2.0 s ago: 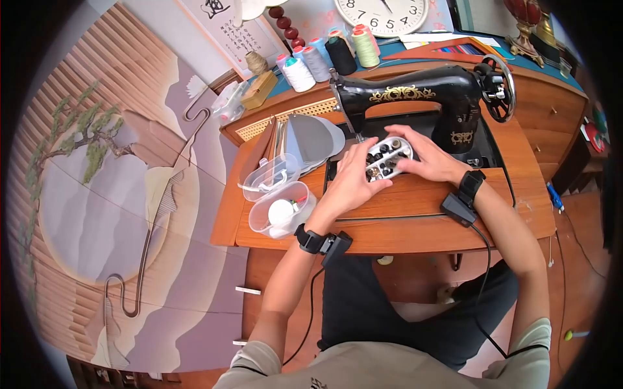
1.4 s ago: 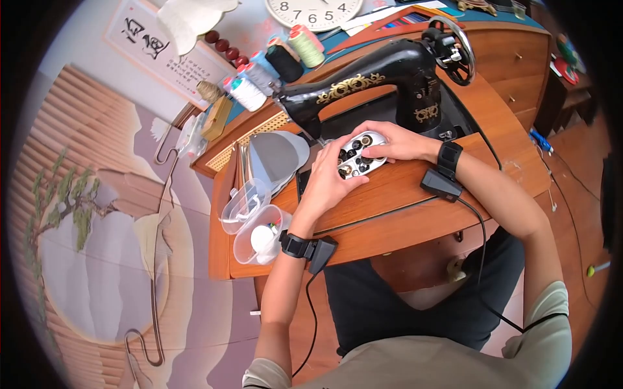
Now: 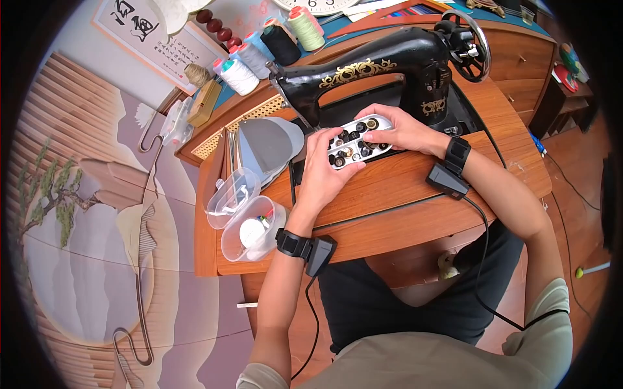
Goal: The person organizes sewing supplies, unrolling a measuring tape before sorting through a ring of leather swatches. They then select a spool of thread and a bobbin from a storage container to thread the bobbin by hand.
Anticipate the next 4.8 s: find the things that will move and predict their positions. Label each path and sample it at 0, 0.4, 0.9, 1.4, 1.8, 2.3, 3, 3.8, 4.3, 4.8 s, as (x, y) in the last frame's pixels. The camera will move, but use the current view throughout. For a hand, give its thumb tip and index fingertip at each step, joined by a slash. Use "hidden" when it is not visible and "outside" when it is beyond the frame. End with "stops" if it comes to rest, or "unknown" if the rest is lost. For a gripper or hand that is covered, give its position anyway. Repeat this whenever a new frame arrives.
left hand: (361, 166)/(340, 131) (364, 167)/(346, 131) (363, 165)/(363, 150) (347, 149)/(343, 147) (348, 150)/(344, 154) (346, 151)/(345, 157) (347, 152)/(343, 147) (353, 160)/(349, 143) stops
right hand: (365, 138)/(359, 124) (364, 129)/(360, 126) (364, 133)/(356, 134) (362, 133)/(355, 135) (364, 126)/(357, 128) stops

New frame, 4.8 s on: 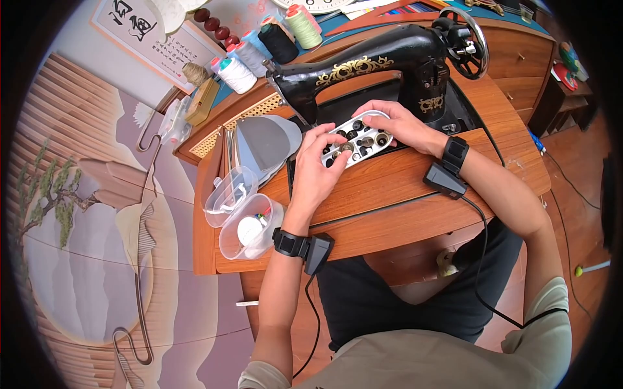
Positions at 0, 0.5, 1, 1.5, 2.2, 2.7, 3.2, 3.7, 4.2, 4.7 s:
white oval button tray: (357, 139) (358, 139) (358, 140) (358, 141) (358, 142) (357, 141) (359, 144) (359, 144) (339, 153) (237, 219)
left hand: (348, 154)/(343, 142) (348, 154)/(342, 147) (345, 150)/(343, 153) (347, 151)/(347, 156) (347, 152)/(344, 147) (338, 146)/(339, 140) (363, 167)/(342, 130) (363, 167)/(343, 132) (346, 181)/(316, 139) (245, 240)/(223, 210)
right hand: (365, 119)/(356, 121) (365, 118)/(357, 120) (365, 119)/(356, 121) (364, 120)/(355, 123) (364, 120)/(355, 123) (365, 118)/(356, 121) (363, 114)/(354, 125) (368, 103)/(355, 128) (376, 90)/(360, 121) (373, 95)/(360, 123)

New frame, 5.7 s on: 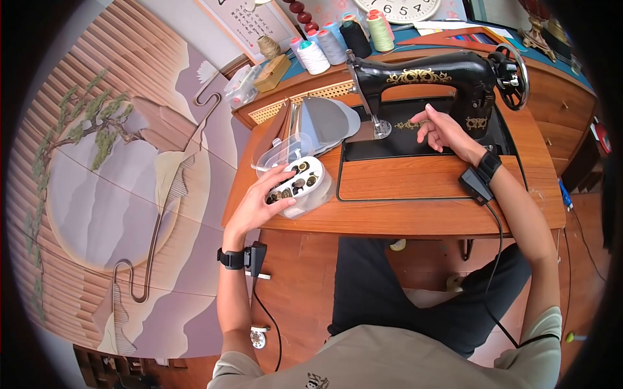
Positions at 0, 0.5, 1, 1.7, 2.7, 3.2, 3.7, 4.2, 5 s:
clear oval container with hinged lid: (305, 194) (305, 194) (305, 194) (305, 194) (305, 194) (305, 194) (305, 194) (305, 194) (293, 199)
left hand: (295, 203)/(293, 171) (294, 201)/(293, 172) (292, 201)/(292, 172) (294, 201)/(292, 174) (295, 199)/(289, 170) (297, 197)/(291, 168) (297, 200)/(291, 169) (296, 201)/(290, 169) (293, 202)/(281, 168)

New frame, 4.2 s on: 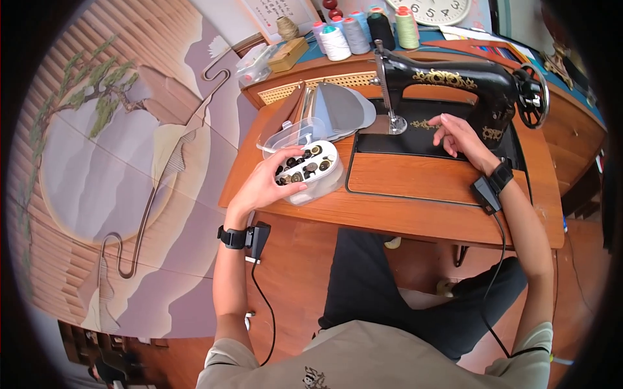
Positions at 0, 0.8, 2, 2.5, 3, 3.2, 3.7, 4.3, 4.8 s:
left hand: (305, 187)/(302, 153) (302, 188)/(292, 150) (289, 196)/(255, 161) (292, 198)/(258, 158) (294, 198)/(265, 156) (286, 196)/(255, 150) (315, 196)/(310, 142) (313, 200)/(312, 140) (312, 194)/(313, 140)
right hand: (442, 114)/(432, 126) (297, 187)/(284, 143) (299, 112)/(305, 107) (317, 120)/(309, 107) (327, 160)/(316, 140) (328, 165)/(317, 140) (329, 163)/(318, 140) stops

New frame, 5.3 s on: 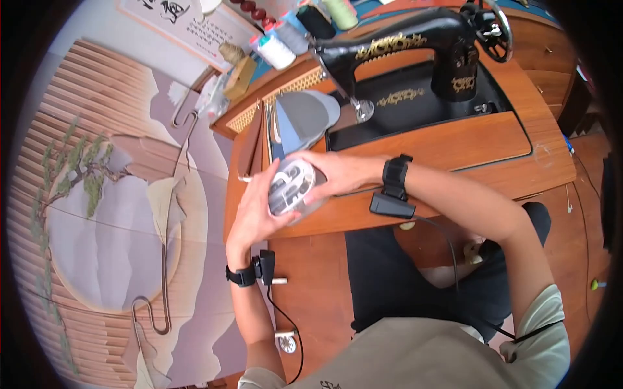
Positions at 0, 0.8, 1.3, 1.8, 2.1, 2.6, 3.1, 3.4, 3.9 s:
white oval button tray: (291, 187) (200, 84) (238, 53) (245, 57) stops
clear oval container with hinged lid: (296, 191) (208, 90) (243, 60) (249, 64) stops
left hand: (295, 214)/(276, 160) (208, 97)/(182, 82) (247, 59)/(225, 56) (254, 67)/(236, 58) (256, 68)/(239, 61) (254, 71)/(226, 59) (290, 103)/(273, 91) (310, 112)/(292, 102) unknown
right hand: (308, 201)/(288, 161) (304, 189)/(295, 161) (305, 182)/(298, 161) (305, 180)/(298, 162) (306, 177)/(299, 163) (307, 174)/(301, 165) (308, 160)/(303, 161) (318, 138)/(313, 132) (324, 158)/(312, 139)

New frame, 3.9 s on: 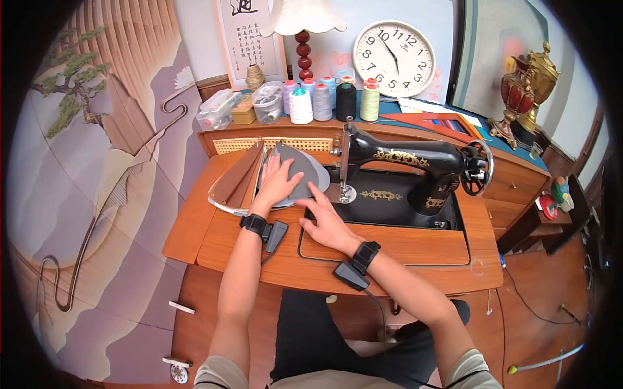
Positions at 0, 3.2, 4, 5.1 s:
small clear rectangular bobbin box: (216, 102) (216, 102) (219, 100) (331, 233)

